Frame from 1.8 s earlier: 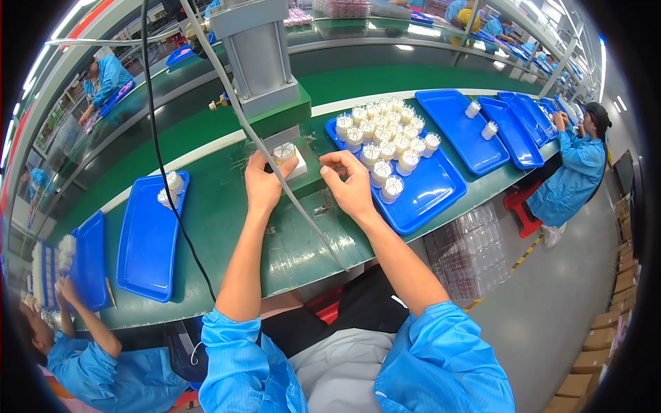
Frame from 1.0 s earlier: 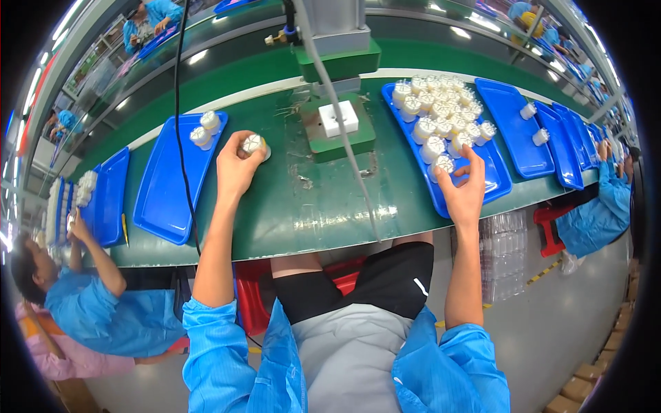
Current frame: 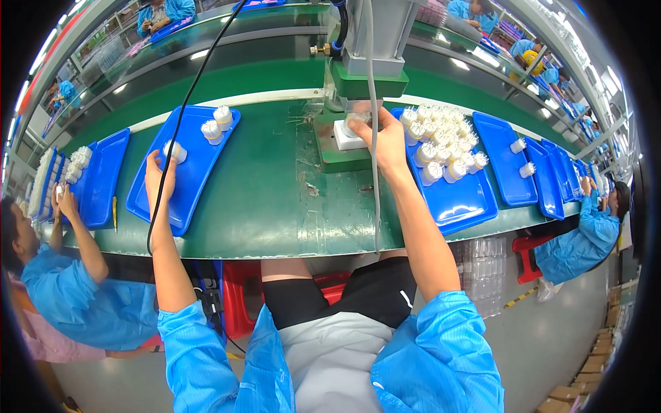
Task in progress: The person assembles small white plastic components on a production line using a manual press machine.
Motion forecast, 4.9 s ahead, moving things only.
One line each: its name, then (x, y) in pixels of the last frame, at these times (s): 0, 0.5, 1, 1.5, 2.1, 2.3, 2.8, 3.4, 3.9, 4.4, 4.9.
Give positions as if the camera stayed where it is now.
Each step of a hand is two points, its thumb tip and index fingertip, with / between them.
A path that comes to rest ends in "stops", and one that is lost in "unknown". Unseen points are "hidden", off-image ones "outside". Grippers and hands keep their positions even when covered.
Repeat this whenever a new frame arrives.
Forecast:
white plastic component: (354, 124) (355, 122) (351, 124) (347, 124) (344, 126) (344, 126) hidden hidden (345, 128) (333, 121) (319, 114)
left hand: (172, 158)/(156, 151) (227, 141)/(212, 119) (357, 135)/(341, 112) (355, 133)/(343, 121) (355, 135)/(344, 126) (354, 134)/(345, 125) (351, 134)/(344, 122) (344, 132)/(339, 119) (352, 135)/(343, 124) (355, 134)/(346, 127) (325, 123)/(316, 108)
right hand: (351, 122)/(357, 112) (352, 131)/(357, 115) (375, 159)/(384, 133) (391, 180)/(397, 159) (424, 186)/(431, 173) (439, 175)/(450, 162) (419, 178)/(436, 163) (416, 177)/(432, 162) (419, 177)/(435, 164) stops

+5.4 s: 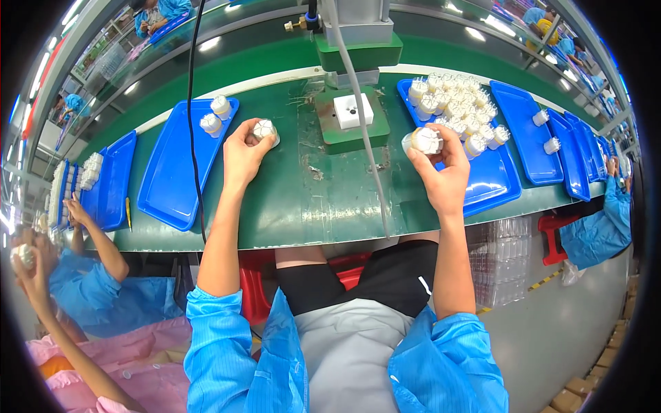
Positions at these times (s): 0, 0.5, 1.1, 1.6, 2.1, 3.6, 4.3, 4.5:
white plastic component: (263, 131) (240, 132) (184, 155) (187, 165) (191, 177) stops
white plastic component: (424, 141) (383, 103) (352, 99) (353, 97) (354, 98) (347, 102) stops
left hand: (271, 139)/(261, 124) (241, 129)/(238, 124) (186, 155)/(178, 150) (193, 153)/(175, 141) (347, 114)/(329, 85) (358, 109)/(347, 100) stops
right hand: (410, 152)/(425, 128) (372, 112)/(384, 94) (351, 101)/(354, 83) (357, 102)/(353, 85) (367, 112)/(366, 80) (391, 152)/(390, 128) unknown

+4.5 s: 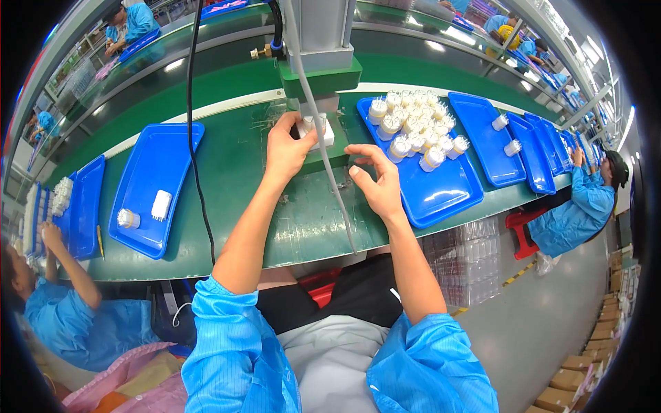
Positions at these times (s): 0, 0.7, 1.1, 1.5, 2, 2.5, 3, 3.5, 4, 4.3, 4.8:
white plastic component: (309, 126) (310, 125) (240, 135) (226, 158) (204, 149) (178, 148) (169, 140) (166, 142) (162, 143) (166, 154) (165, 156)
white plastic component: (399, 149) (399, 149) (399, 149) (399, 149) (399, 149) (401, 149) (401, 150) (404, 152) (407, 150) (389, 146) (329, 120)
left hand: (322, 131)/(309, 121) (319, 129)/(309, 115) (248, 136)/(241, 123) (234, 161)/(225, 147) (187, 148)/(200, 139) (172, 143)/(173, 140) (156, 135)/(172, 131) (157, 137)/(179, 138) (153, 137)/(157, 138) (167, 149)/(153, 145) (177, 145)/(155, 135)
right hand: (353, 170)/(350, 148) (354, 170)/(352, 148) (362, 171)/(360, 148) (399, 172)/(399, 149) (423, 157)/(431, 133) (409, 152)/(412, 132) (399, 155)/(404, 137) (401, 162)/(404, 139) (404, 159)/(409, 134) (386, 151)/(394, 123) (326, 126)/(332, 104)

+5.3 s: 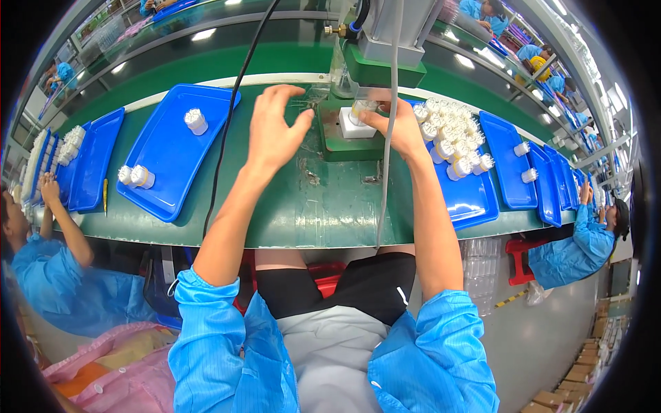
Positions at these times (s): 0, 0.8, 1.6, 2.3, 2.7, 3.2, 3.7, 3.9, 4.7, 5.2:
white plastic component: (360, 112) (360, 112) (358, 115) (356, 117) (356, 113) (354, 116) (353, 119) (349, 118) (354, 113) (269, 120)
left hand: (307, 113)/(299, 92) (367, 125)/(352, 104) (366, 125)/(352, 110) (366, 124)/(351, 112) (366, 124)/(354, 110) (365, 126)/(354, 112) (366, 125)/(352, 110) (365, 125)/(351, 110) (364, 119)/(352, 106) (282, 124)/(272, 109)
right hand: (361, 114)/(364, 98) (383, 129)/(389, 115) (386, 131)/(391, 119) (389, 130)/(390, 124) (389, 130)/(389, 124) (389, 131)/(389, 123) (388, 132)/(389, 123) (388, 131)/(388, 123) (387, 130)/(388, 123) (395, 129)/(394, 121)

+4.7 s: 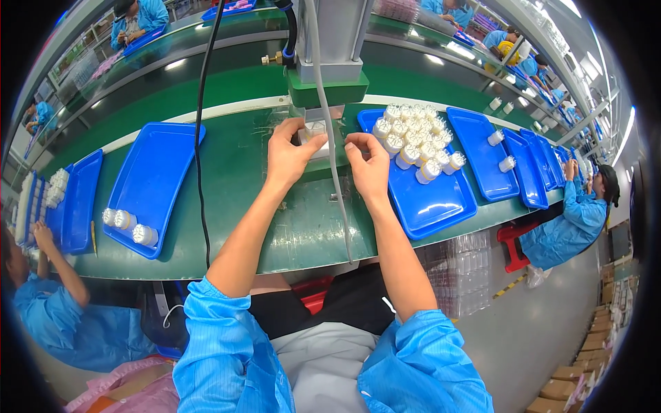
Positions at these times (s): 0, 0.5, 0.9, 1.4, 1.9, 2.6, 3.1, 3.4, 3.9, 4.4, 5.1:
white plastic component: (312, 133) (234, 151) (229, 162) (235, 167) (230, 182) (232, 191) (239, 200) (246, 207) (263, 211) (288, 205) (286, 208)
left hand: (322, 138)/(310, 126) (243, 153)/(234, 139) (238, 169)/(227, 155) (229, 169)/(229, 153) (203, 184)/(225, 169) (206, 193)/(232, 179) (220, 199)/(248, 199) (225, 202)/(257, 206) (236, 202)/(274, 208) (259, 206)/(298, 202) (259, 209)/(292, 203)
right hand: (348, 145)/(348, 137) (354, 142)/(353, 135) (355, 142)/(353, 135) (362, 186)/(362, 177) (366, 212)/(364, 203) (376, 210)/(373, 203) (377, 209)/(374, 203) (377, 209)/(373, 202) (376, 210)/(371, 204) (373, 215)/(369, 208) (374, 215)/(368, 210)

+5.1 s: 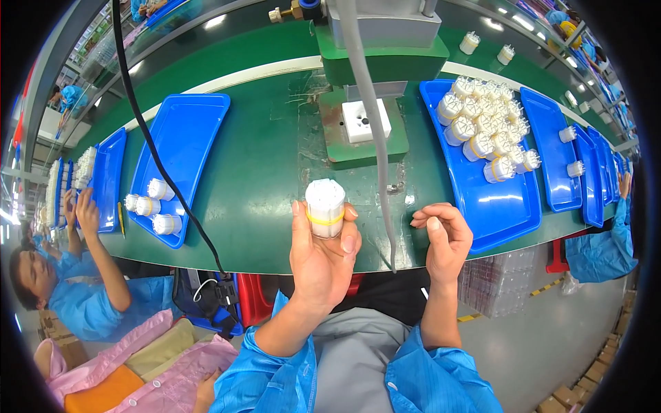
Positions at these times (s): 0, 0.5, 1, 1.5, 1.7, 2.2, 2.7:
white plastic component: (324, 208) (250, 154) (169, 138) stops
white plastic component: (498, 170) (498, 170) (498, 170) (498, 170) (501, 169) (433, 166) (305, 203)
left hand: (292, 205)/(331, 202) (231, 160)/(231, 142) (172, 131)/(157, 126) (236, 108)/(221, 90) (282, 117)/(269, 97) (351, 193)/(346, 148) (315, 216)/(298, 188)
right hand: (430, 219)/(425, 210) (433, 218)/(428, 211) (425, 219)/(421, 211) (504, 210)/(510, 199) (501, 175)/(519, 161) (421, 181)/(431, 154) (420, 18)/(427, 3)

